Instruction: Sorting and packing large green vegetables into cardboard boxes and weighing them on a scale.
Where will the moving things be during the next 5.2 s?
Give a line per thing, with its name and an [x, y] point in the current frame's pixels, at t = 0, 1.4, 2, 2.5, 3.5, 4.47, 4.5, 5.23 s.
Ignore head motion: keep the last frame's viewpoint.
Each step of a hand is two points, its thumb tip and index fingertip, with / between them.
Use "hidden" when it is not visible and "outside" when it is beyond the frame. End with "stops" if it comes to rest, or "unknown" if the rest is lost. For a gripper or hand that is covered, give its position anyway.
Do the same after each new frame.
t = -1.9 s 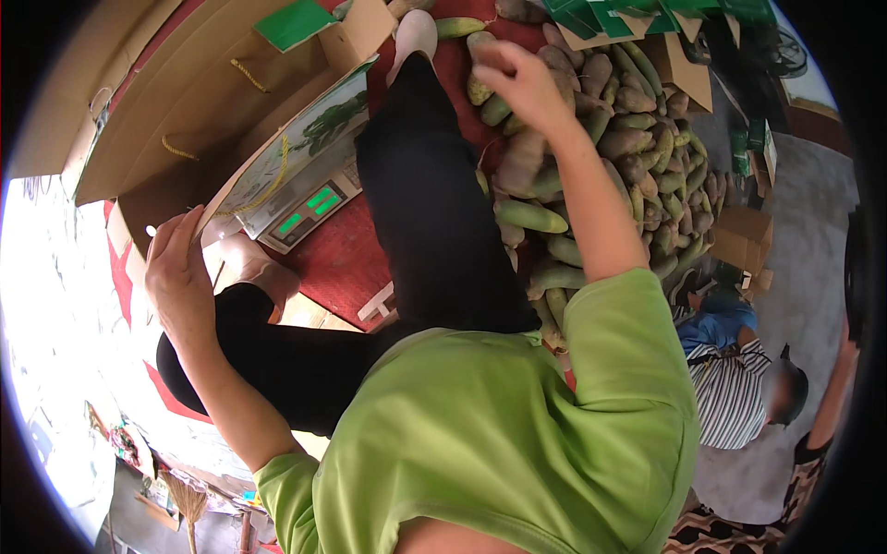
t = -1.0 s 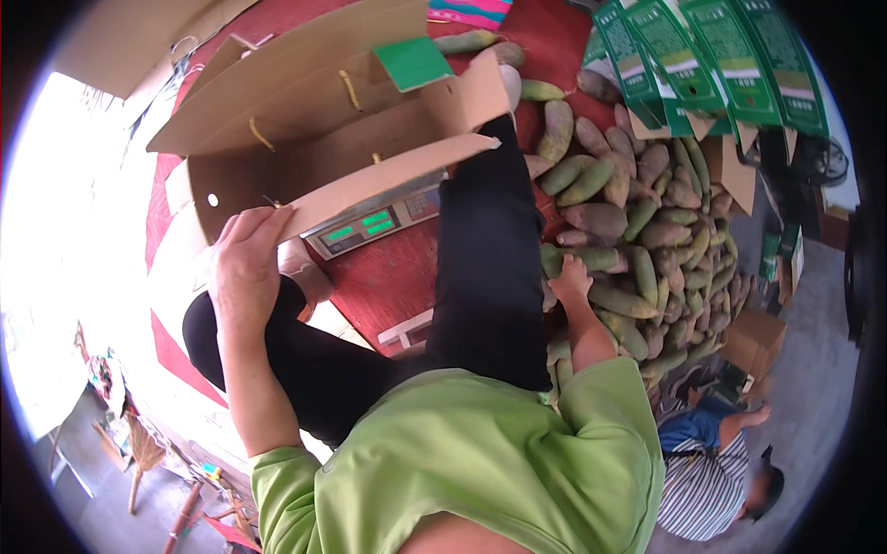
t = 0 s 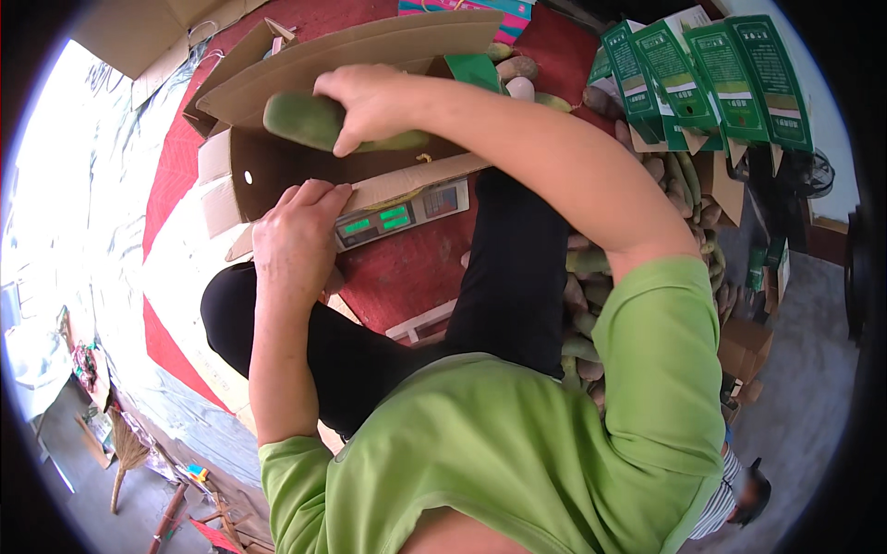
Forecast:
green printed cardboard box with yellow handles: [353, 138] [365, 129] [378, 131] [364, 141] [371, 135] [382, 121] [381, 119] [371, 127]
green radish: [326, 125] hidden [362, 171] stops
plump brown radish: hidden [532, 324] [553, 300] [623, 98] hidden hidden hidden [440, 137]
long tapered brown radish: hidden [552, 272] [552, 272] [552, 272] [552, 272] [552, 272] [552, 272] [569, 251]
left hand: [330, 212]/[344, 189] [293, 195]/[305, 180] [324, 218]/[339, 195] [338, 227]/[348, 203] [328, 224]/[345, 193] [306, 209]/[324, 186] [306, 209]/[325, 187] [335, 230]/[344, 198]
right hand: [341, 149]/[324, 100] [526, 319]/[541, 311] [530, 309]/[553, 293] [640, 139]/[677, 67] [398, 149]/[408, 133] [540, 297]/[546, 300] [538, 297]/[544, 301] [572, 269]/[576, 269]

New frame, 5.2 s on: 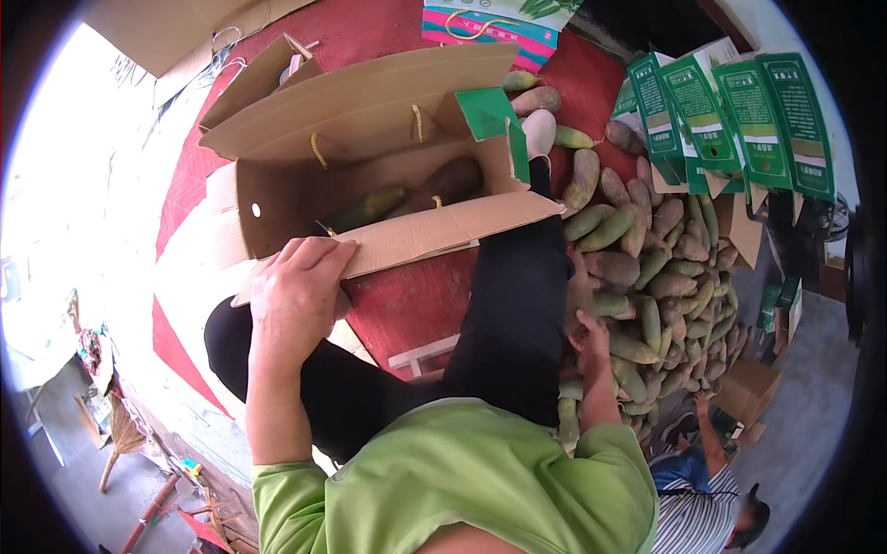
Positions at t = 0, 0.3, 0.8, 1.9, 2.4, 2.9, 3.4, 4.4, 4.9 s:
green printed cardboard box with yellow handles: [377, 173] [370, 174] [352, 175] [387, 166] [384, 159] [392, 163] [367, 174] [355, 168] [370, 179]
long tapered brown radish: [579, 294] [626, 210] [405, 153] hidden hidden [401, 160] stops
curved green radish: [602, 392] [602, 392] [602, 392] [602, 392] [602, 392] [578, 389] [609, 354] [458, 92] [378, 188]
left hand: [337, 278]/[347, 247] [339, 274]/[352, 245] [341, 270]/[354, 245] [307, 242]/[323, 223] [297, 234]/[307, 218] [316, 253]/[329, 233] [329, 266]/[340, 243] [341, 262]/[350, 239] [338, 258]/[347, 240]
right hand: [580, 313]/[585, 312] [634, 260]/[652, 232] [430, 181]/[438, 116] [599, 320]/[604, 306] [575, 388]/[569, 398] [593, 384]/[582, 394] [626, 341]/[629, 342] [438, 123]/[471, 86] [536, 138]/[524, 123]

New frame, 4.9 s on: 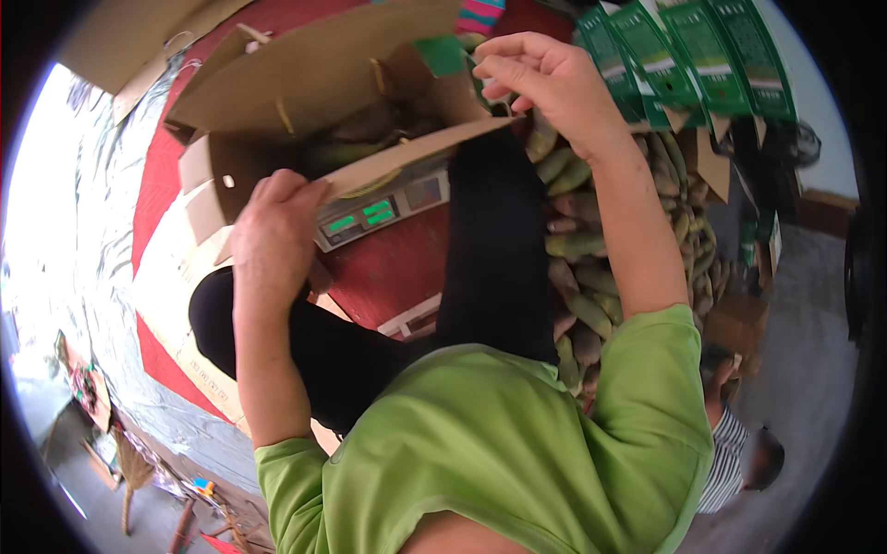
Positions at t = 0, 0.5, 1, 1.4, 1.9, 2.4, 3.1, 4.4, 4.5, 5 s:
green printed cardboard box with yellow handles: [340, 125] [367, 122] [354, 107] [364, 108] [343, 112] [335, 120] [339, 120] [360, 110] [355, 112] [337, 117]
green radish with long root: [521, 253] [521, 253] [521, 253] [515, 232] [549, 200] [610, 141] [288, 173] stops
large green radish: [591, 313] [591, 313] [591, 313] [591, 313] hidden hidden hidden [598, 323] [597, 322] [602, 178]
left hand: [316, 204]/[323, 187] [302, 195]/[310, 176] [286, 197]/[292, 180] [302, 215]/[311, 190] [325, 220]/[327, 193] [326, 219]/[329, 193] [316, 212]/[322, 190] [308, 212]/[316, 188] [311, 213]/[316, 193] [330, 223]/[327, 201]
right hand: [492, 61]/[480, 54] [564, 254]/[569, 248] [514, 267]/[524, 264] [501, 244]/[516, 233] [517, 240]/[520, 237] [619, 156]/[639, 136] [566, 145]/[566, 129] [579, 319]/[582, 300] [575, 321]/[580, 300] [596, 204]/[619, 169]

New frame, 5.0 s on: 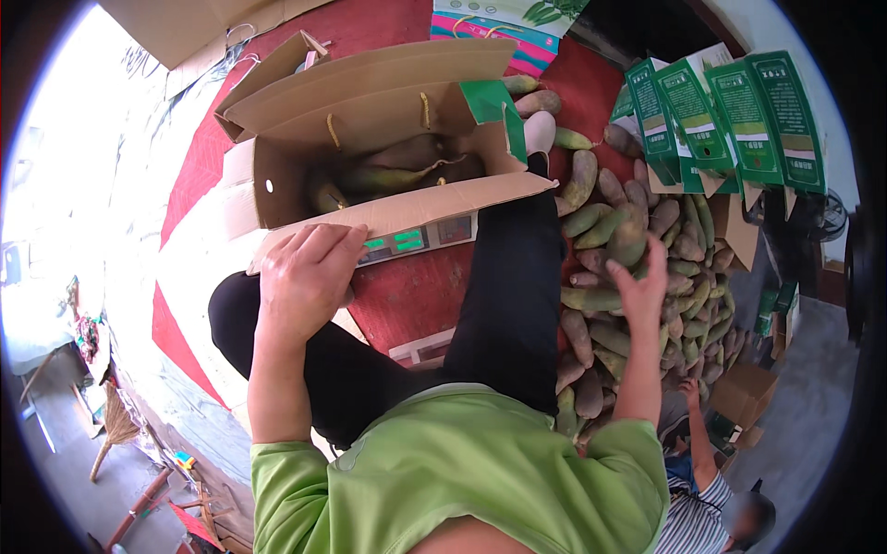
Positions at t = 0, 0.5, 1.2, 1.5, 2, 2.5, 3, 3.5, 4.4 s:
green printed cardboard box with yellow handles: [381, 152] [368, 168] [379, 157] [388, 151] [375, 139] [389, 152] [384, 150] [378, 154] [396, 152]
large green radish: [628, 238] [395, 93] [385, 153] stops
oblong brown radish: [568, 371] [568, 371] [568, 371] [568, 371] [568, 371] [553, 380] [593, 284] [520, 98] hidden
left hand: [360, 251]/[361, 230] [354, 249]/[360, 230] [339, 237]/[349, 216] [323, 221]/[336, 201] [296, 199]/[305, 185] [330, 230]/[331, 214] [374, 276]/[357, 247] [370, 274]/[357, 248] [426, 485]/[443, 489]
right hand: [617, 264]/[644, 233] [392, 155]/[370, 43] [585, 174]/[590, 151] [599, 311]/[604, 300] [559, 377]/[566, 377] [555, 363]/[570, 364] [601, 295]/[620, 285] [555, 129]/[584, 68] [553, 359]/[557, 364]

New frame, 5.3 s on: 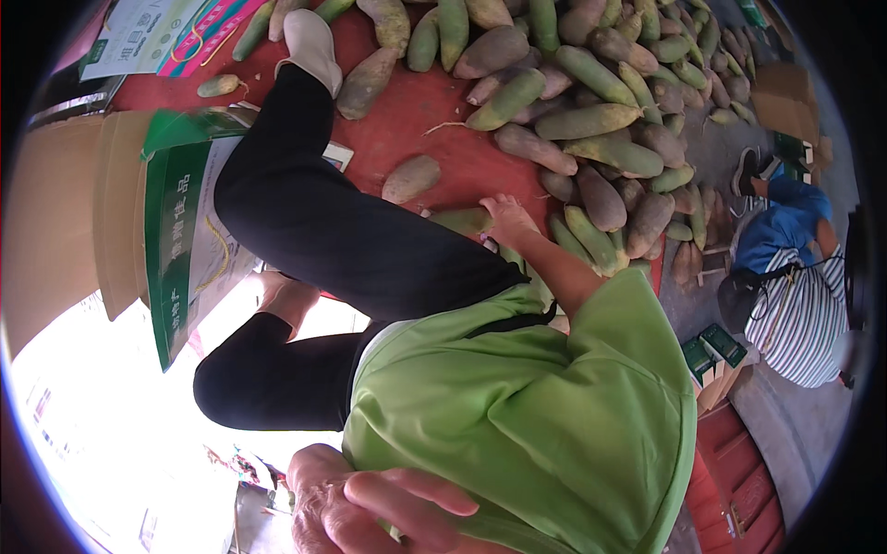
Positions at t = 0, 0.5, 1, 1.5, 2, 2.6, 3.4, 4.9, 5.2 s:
green printed cardboard box with yellow handles: [159, 222] [159, 222] [159, 222] [159, 222] [172, 234] [178, 220] [176, 213] [177, 224] [175, 234]
tapered green radish: [462, 222] [480, 201] [500, 181] [507, 156] [468, 133] [464, 167] [464, 167] hidden hidden
short brown radish: [410, 179] [410, 179] [410, 179] [410, 179] [410, 179] [410, 179] [398, 185] [326, 35] [97, 242]
left hand: [346, 515]/[382, 553] outside outside [148, 366]/[122, 351] [175, 343]/[162, 333] [152, 352]/[148, 339] [142, 339]/[141, 330] [190, 328]/[176, 326] [194, 332]/[175, 327]
right hand: [488, 233]/[485, 200] [459, 232]/[456, 207] [512, 212]/[521, 174] [516, 191]/[532, 156] [483, 164]/[504, 132] [501, 158]/[508, 145] [431, 199]/[417, 165] [371, 70]/[381, 23] [136, 208]/[107, 166]

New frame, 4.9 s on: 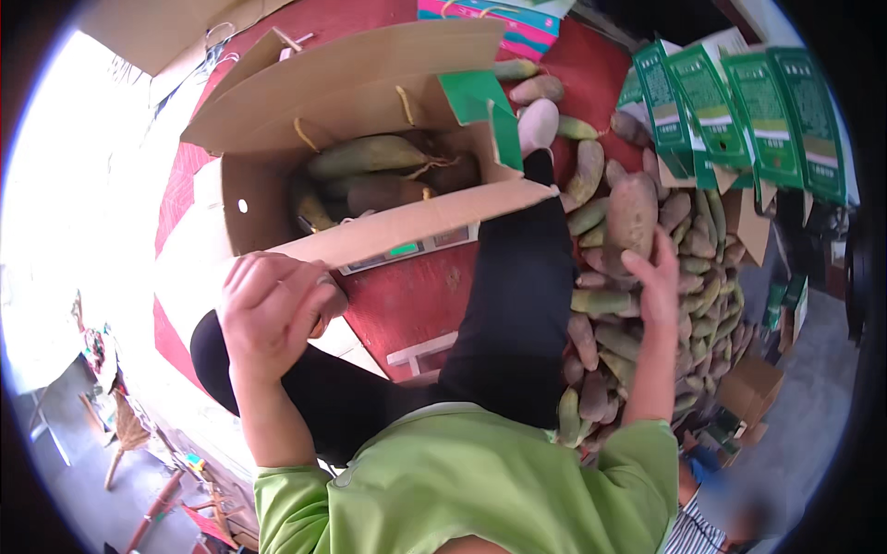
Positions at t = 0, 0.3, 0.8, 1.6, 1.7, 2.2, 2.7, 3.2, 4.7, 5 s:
green printed cardboard box with yellow handles: [367, 159] [357, 164] [348, 168] [356, 163] [356, 163] [356, 163] [356, 163] [359, 155] [176, 266] [180, 382]
short brown radish: [632, 217] [453, 114] [415, 151] [425, 168] stops
left hand: [325, 288]/[312, 270] [341, 303]/[321, 276] [339, 307]/[318, 278] [243, 253]/[237, 234] [241, 250]/[238, 233] [232, 230]/[232, 216] [221, 227]/[220, 213] [318, 237]/[311, 221] [164, 383]/[161, 387] [193, 464]/[194, 465]
right hand: [621, 259]/[633, 224] [497, 167]/[497, 74] [451, 165]/[448, 151] [605, 222]/[608, 217] [605, 231]/[607, 232] [571, 288]/[568, 285] [563, 313]/[561, 309] [606, 165]/[604, 154] [116, 177]/[112, 157] [142, 336]/[140, 317]

